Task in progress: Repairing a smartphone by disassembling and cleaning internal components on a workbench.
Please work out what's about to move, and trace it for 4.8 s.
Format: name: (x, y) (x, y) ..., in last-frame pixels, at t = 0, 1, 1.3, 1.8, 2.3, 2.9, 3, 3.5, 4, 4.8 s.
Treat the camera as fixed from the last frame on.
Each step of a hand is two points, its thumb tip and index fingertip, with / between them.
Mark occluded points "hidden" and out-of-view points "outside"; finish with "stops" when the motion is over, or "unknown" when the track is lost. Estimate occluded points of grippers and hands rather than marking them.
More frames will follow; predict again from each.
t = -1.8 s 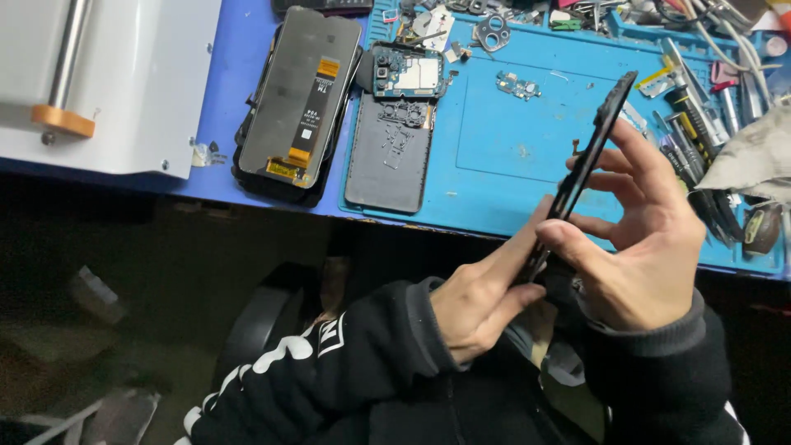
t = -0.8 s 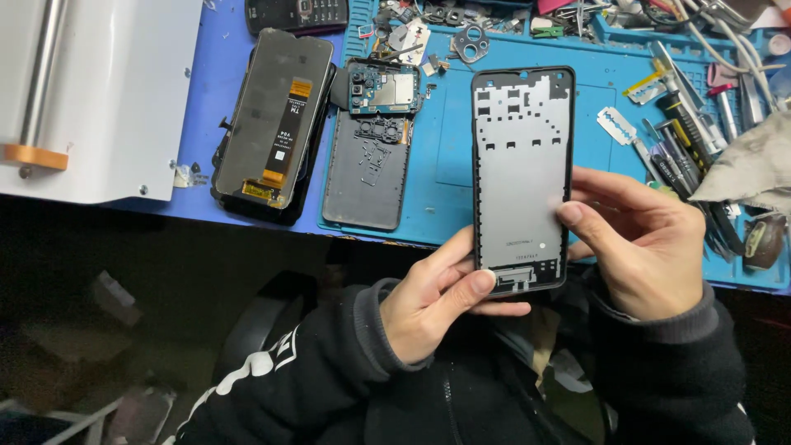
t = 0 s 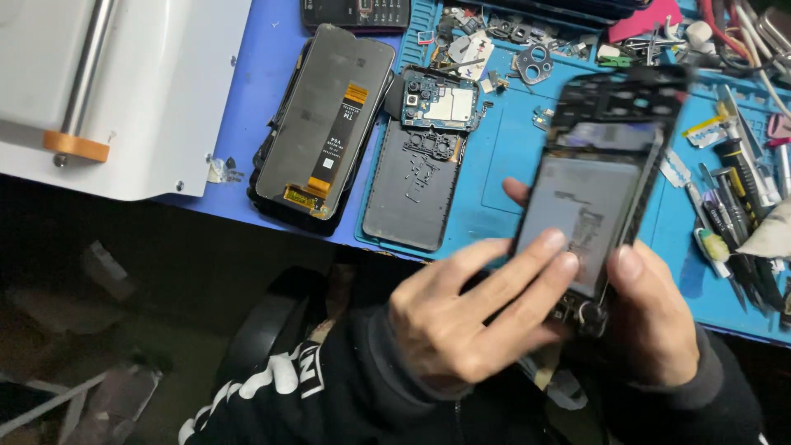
smartphone frame with battery: (596, 198) (350, 205) (391, 209) (420, 172) (427, 167) (421, 156) stops
small circuit board: (543, 119) (543, 119) (544, 119) (583, 198) (601, 248) (602, 236) (602, 238) (600, 244) stops
grey-white cleaning cloth: (771, 229) (771, 229) (771, 229) (771, 229) (771, 229) (771, 229) (771, 229) outside outside outside
left hand: (559, 314)/(567, 257) (277, 298)/(236, 286) (329, 310)/(334, 313) (398, 248)/(417, 229) (413, 260)/(425, 230) (582, 238)/(602, 225) (585, 238)/(607, 226) (573, 248)/(608, 234) (578, 244)/(606, 233) (570, 245)/(601, 233)
right hand: (614, 255)/(550, 203) (559, 131)/(570, 102) (553, 133)/(564, 113) (580, 220)/(602, 187) (607, 261)/(624, 244) (695, 254)/(723, 232) (750, 240)/(770, 230) outside outside outside

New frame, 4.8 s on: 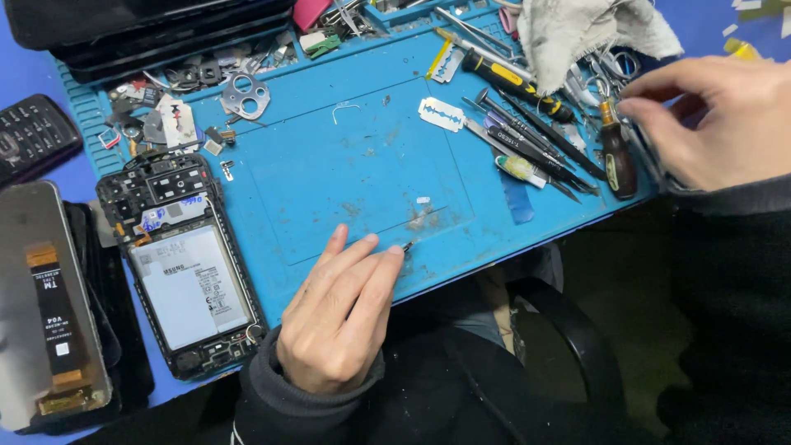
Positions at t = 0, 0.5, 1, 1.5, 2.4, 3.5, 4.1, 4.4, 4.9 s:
small circuit board: (405, 248) (405, 242) (408, 247) (394, 282) (390, 269) (368, 259) (381, 271) (387, 266) hidden
thin flat metal file: (507, 150) (507, 150) (507, 150) hidden hidden (463, 243) (524, 267) (476, 245) (508, 237)
left hand: (382, 265)/(393, 245) (379, 261)/(392, 241) (381, 271)/(393, 248) (368, 308)/(373, 283) (379, 275)/(352, 264) (355, 267)/(349, 231) (367, 273)/(363, 237) (375, 270)/(372, 252) (365, 276)/(367, 263)
right hand: (631, 92)/(642, 78) (613, 118)/(603, 102) (567, 195)/(548, 172) (553, 190)/(563, 182) unknown

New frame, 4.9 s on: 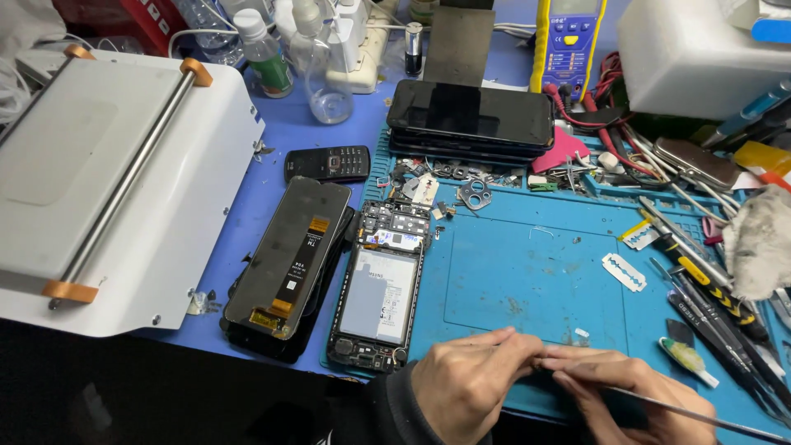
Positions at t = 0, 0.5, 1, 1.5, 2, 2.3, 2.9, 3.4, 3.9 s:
thin flat metal file: (667, 407) (668, 413) (667, 405) (667, 401) (672, 409) (654, 405) (660, 385) (615, 404) (616, 412)
left hand: (524, 360)/(534, 350) (520, 362)/(534, 352) (524, 361)/(534, 352) (522, 362)/(527, 353) (525, 358)/(526, 351) (526, 358)/(522, 349) (528, 354)/(523, 338) (518, 356)/(525, 331) (516, 355)/(527, 333)
right hand: (563, 374)/(571, 368) (562, 373)/(572, 367) (564, 373)/(574, 367) (559, 373)/(573, 364) (556, 372)/(569, 360) (565, 373)/(575, 366) (600, 362)/(628, 361) (591, 394)/(603, 385) (592, 390)/(581, 387)

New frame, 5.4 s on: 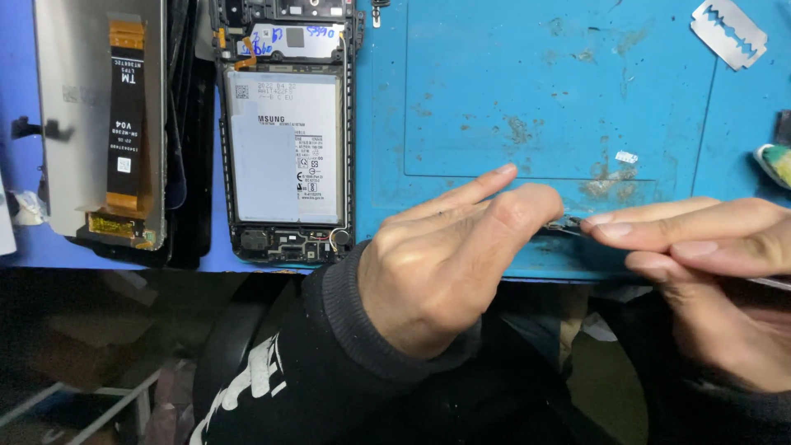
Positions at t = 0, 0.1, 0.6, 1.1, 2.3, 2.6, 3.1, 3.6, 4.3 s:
small circuit board: (565, 224) (564, 224) (561, 232) (551, 240) (594, 205) (630, 191) (627, 178) (656, 172) (618, 140)
thin flat metal file: (717, 271) (717, 268) (729, 282) (745, 273) outside outside outside outside outside
left hand: (527, 230)/(549, 196) (527, 230)/(549, 197) (532, 231)/(554, 198) (529, 229)/(525, 183) (568, 263)/(604, 235) (586, 272)/(615, 246) (601, 220)/(686, 154) (600, 194)/(647, 142) (595, 228)/(631, 195)
right hand: (651, 250)/(687, 237) (644, 247)/(678, 246) (620, 237)/(652, 247) (639, 243)/(632, 247) (695, 201)/(729, 174) (673, 189)/(700, 157) outside outside (693, 183)/(695, 154)

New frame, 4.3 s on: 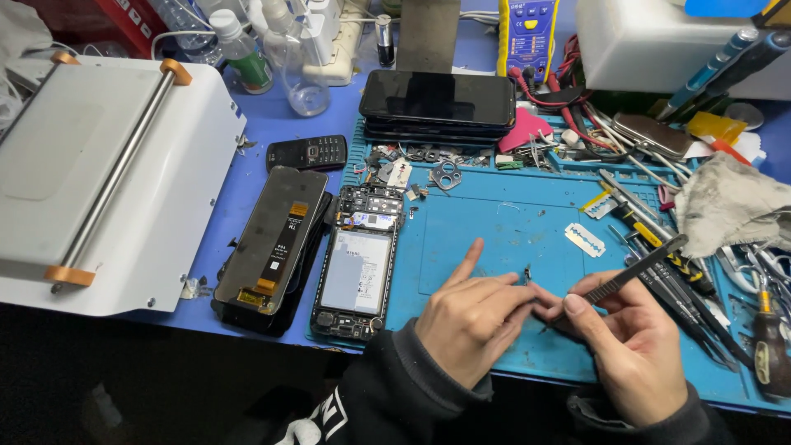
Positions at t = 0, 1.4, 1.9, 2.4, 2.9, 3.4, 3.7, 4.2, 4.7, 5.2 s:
small circuit board: (528, 277) (524, 322) (524, 326) (524, 326) (522, 329) (520, 328) (521, 330) (520, 330) (521, 333) (515, 330)
thin flat metal file: (618, 281) (639, 297) (654, 321) (644, 333) (642, 341) (635, 335) (635, 332) (625, 337) (638, 339) (627, 340)
left hand: (522, 316)/(529, 293) (511, 332)/(512, 316) (512, 330)/(508, 319) (511, 332)/(506, 321) stops
right hand: (577, 306)/(575, 293) (565, 321)/(582, 295) (571, 324)/(590, 310) (564, 332)/(586, 320) (562, 338)/(586, 327) (558, 335)/(581, 326) (557, 336)/(576, 326) (554, 338)/(563, 328) (560, 338)/(570, 326) (553, 340)/(564, 330)

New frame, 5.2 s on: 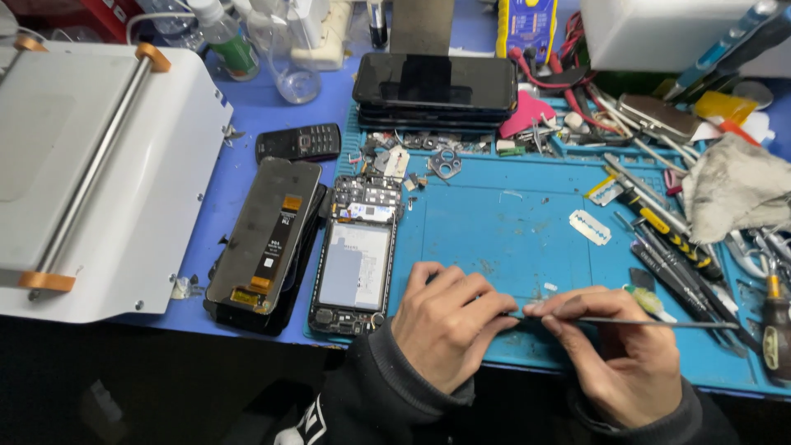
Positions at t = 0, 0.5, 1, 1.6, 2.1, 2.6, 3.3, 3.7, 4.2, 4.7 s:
small circuit board: (517, 315) (519, 313) (511, 300) (510, 301) (504, 305) (500, 307) (507, 305) (510, 308) (515, 312) (517, 318)
thin flat metal file: (633, 323) (632, 323) (616, 332) (617, 351) (606, 338) (602, 338) (608, 346) (614, 358) (617, 346) (623, 365)
left hand: (510, 322)/(509, 309) (503, 315)/(503, 306) (485, 308)/(500, 294) (486, 314)/(500, 295) (482, 310)/(494, 298) (481, 310)/(490, 300) (486, 317)/(495, 299) (491, 318)/(502, 306) (492, 319)/(503, 305) (497, 327)/(510, 310)
right hand: (555, 323)/(567, 313) (572, 311)/(600, 308) (565, 316)/(579, 321) (557, 318)/(565, 329) (558, 327)/(581, 317) (554, 327)/(580, 322) (551, 328)/(571, 327) (555, 327)/(555, 335) (561, 321)/(564, 329) (557, 328)/(585, 332)

